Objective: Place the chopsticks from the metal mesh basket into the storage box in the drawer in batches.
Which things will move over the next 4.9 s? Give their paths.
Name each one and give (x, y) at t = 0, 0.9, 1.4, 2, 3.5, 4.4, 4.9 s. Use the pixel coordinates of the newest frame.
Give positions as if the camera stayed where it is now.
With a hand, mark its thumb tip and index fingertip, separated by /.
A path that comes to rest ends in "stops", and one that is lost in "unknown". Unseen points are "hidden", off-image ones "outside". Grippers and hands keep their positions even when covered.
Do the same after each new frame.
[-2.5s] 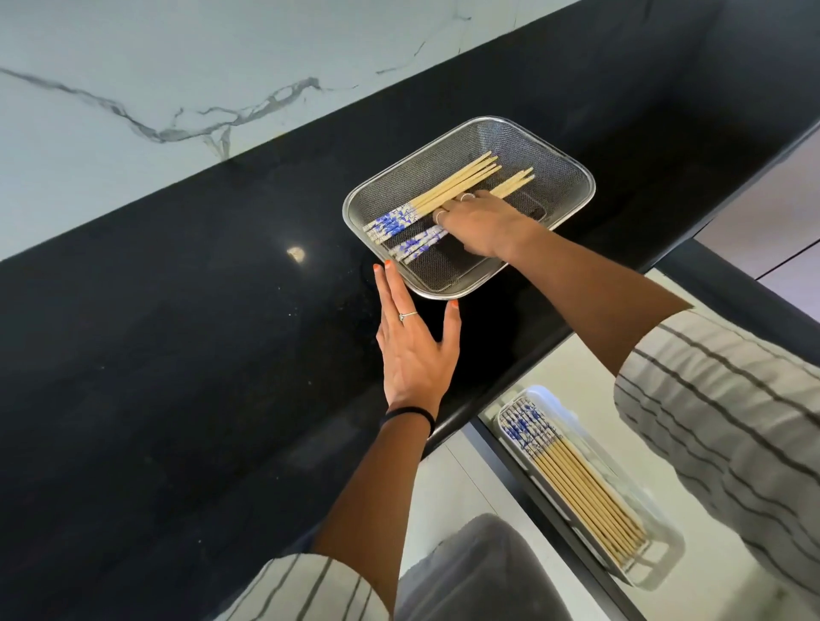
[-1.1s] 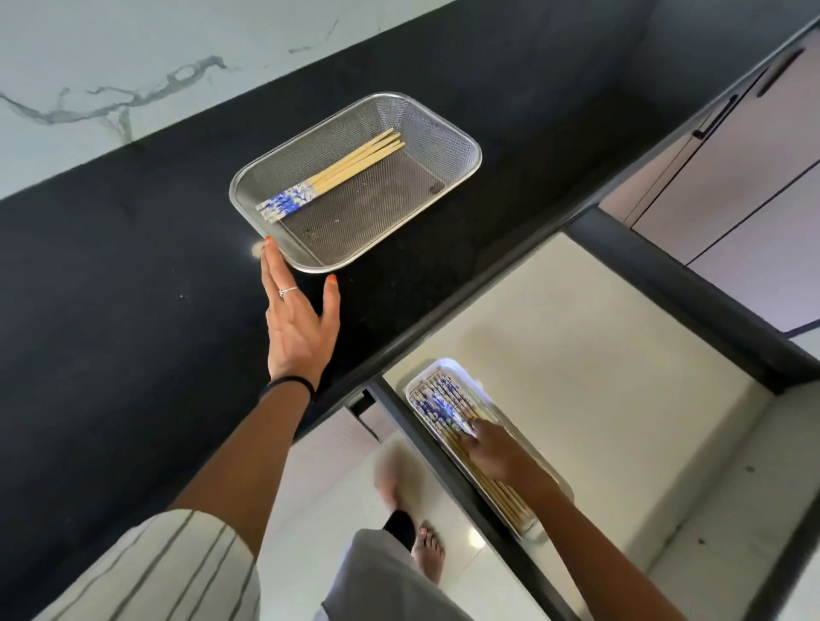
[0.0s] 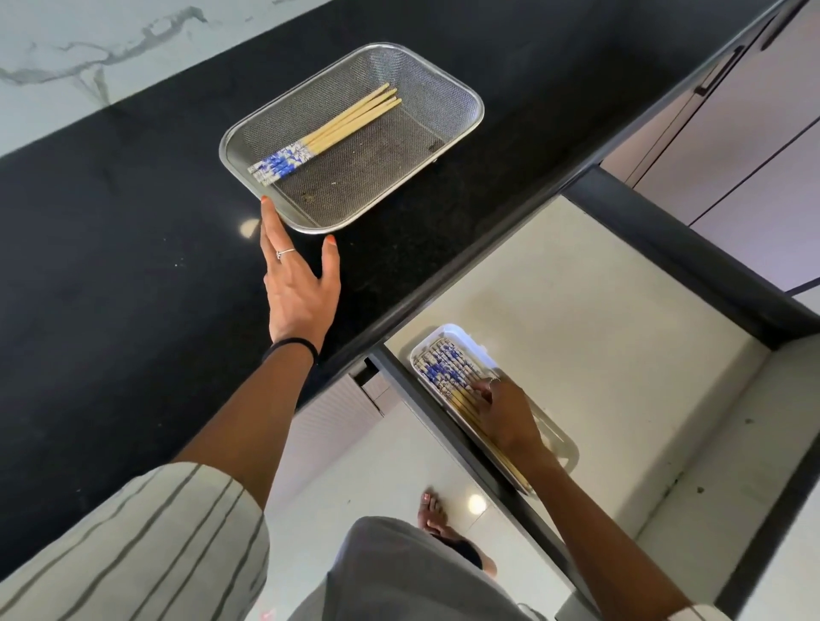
right hand: (478, 394)/(470, 383) (500, 417)/(489, 405) (484, 420)/(471, 403) (485, 424)/(470, 412) (491, 419)/(483, 415) (395, 194)/(383, 183) (332, 168)/(319, 131)

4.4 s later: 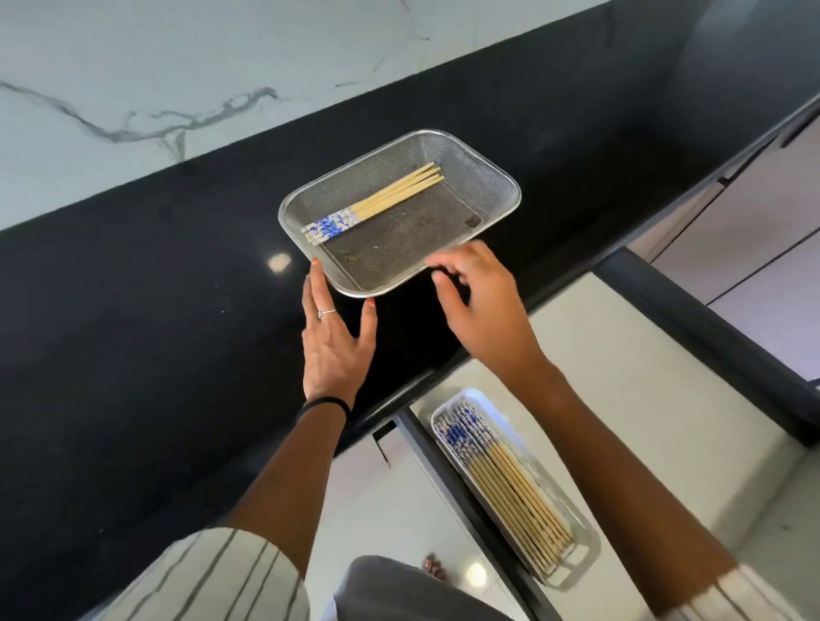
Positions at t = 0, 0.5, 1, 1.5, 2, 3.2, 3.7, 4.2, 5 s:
bunch of blue-patterned wooden chopsticks: (373, 205) (378, 205) (396, 212) (463, 160) (537, 347) hidden hidden hidden hidden
right hand: (439, 272)/(428, 261) (376, 233)/(367, 200) (394, 221)/(372, 209) (465, 171)/(450, 150) (528, 352)/(512, 355) unknown

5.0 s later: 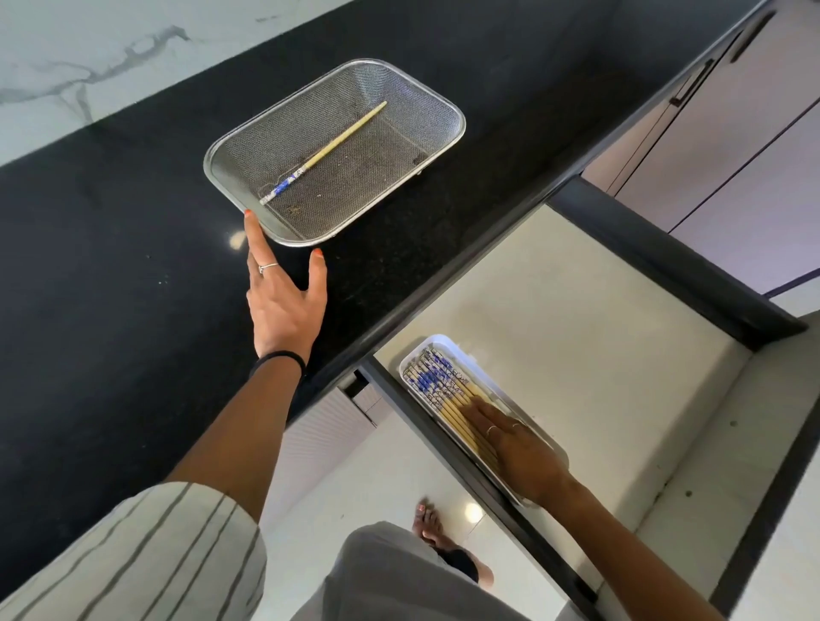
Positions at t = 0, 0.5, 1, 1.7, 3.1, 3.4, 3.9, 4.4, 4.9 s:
single blue-patterned wooden chopstick: (324, 152) (324, 152) (324, 152) (327, 153) (488, 402) (486, 407) hidden hidden hidden
right hand: (489, 444)/(467, 400) (493, 443)/(488, 399) (469, 360)/(455, 333) (316, 172)/(299, 146) (485, 400)/(471, 395) (486, 408)/(476, 390) (483, 416)/(478, 387) (491, 424)/(487, 398) (462, 413)/(434, 386)

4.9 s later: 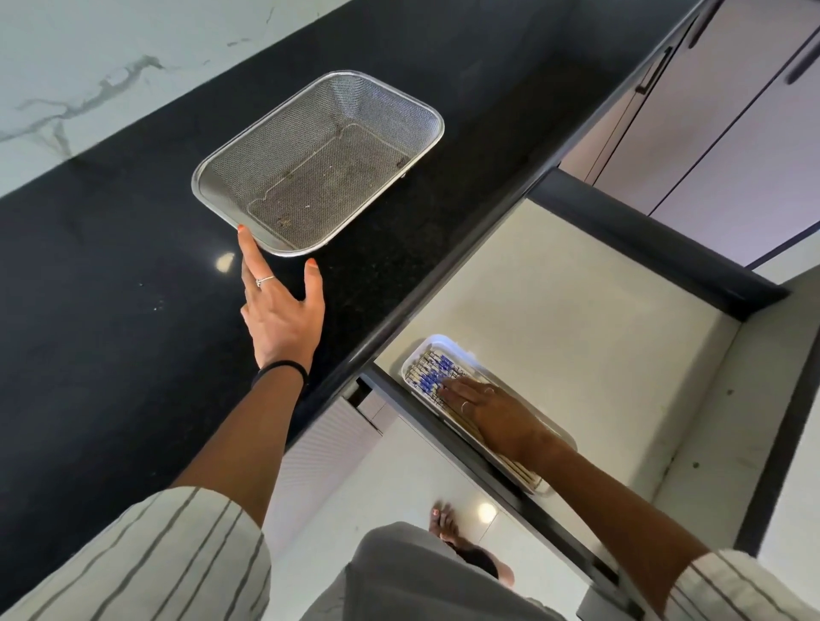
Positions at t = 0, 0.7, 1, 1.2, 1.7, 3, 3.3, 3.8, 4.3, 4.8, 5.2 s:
white plastic storage box: (486, 415) (486, 415) (486, 415) (486, 415) (486, 415) (486, 415) (487, 410) (488, 411) (489, 412) (491, 417) (497, 437)
left hand: (309, 262)/(239, 229) (311, 261)/(238, 229) (312, 261)/(239, 228) (310, 261)/(237, 228) (308, 260)/(236, 230) (308, 261)/(236, 228) (306, 262)/(237, 229) (305, 263)/(234, 231) (310, 268)/(236, 228) (332, 327)/(269, 275) (405, 425)/(357, 362)
right hand: (467, 409)/(436, 385) (424, 384)/(405, 369) (428, 384)/(410, 369) (436, 389)/(415, 366) (502, 437)/(488, 411) (500, 444)/(486, 409) (505, 445)/(493, 417) (509, 444)/(497, 407) (508, 449)/(472, 418) (520, 462)/(510, 433) (535, 493)/(513, 462)

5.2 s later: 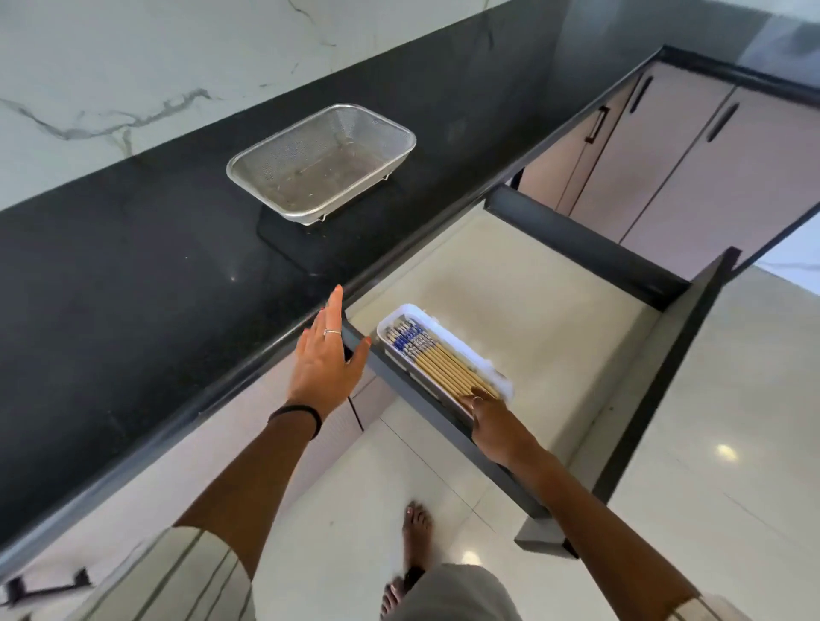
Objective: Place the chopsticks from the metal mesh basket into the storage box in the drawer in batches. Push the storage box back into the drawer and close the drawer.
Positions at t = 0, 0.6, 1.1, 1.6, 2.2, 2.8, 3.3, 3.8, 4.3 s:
white plastic storage box: (443, 361) (473, 377) (510, 378) (510, 378) (433, 295) hidden hidden hidden hidden
kitchen drawer with dark sides: (528, 339) (528, 339) (533, 318) (539, 310) (471, 257) (443, 249) (436, 267) (436, 259) (436, 259)
left hand: (370, 336)/(337, 286) (496, 368)/(461, 326) (631, 440)/(594, 409) (609, 451)/(583, 413) (497, 360)/(477, 331) (411, 319)/(378, 258) (356, 303)/(351, 251) (380, 286)/(351, 243) (326, 174)/(289, 128)
right hand: (476, 418)/(461, 399) (558, 402)/(519, 389) (648, 428)/(620, 403) (634, 430)/(606, 384) (514, 349)/(498, 317) (454, 301)/(468, 267) (424, 278)/(426, 253) (431, 268)/(423, 257) (408, 156)/(366, 123)

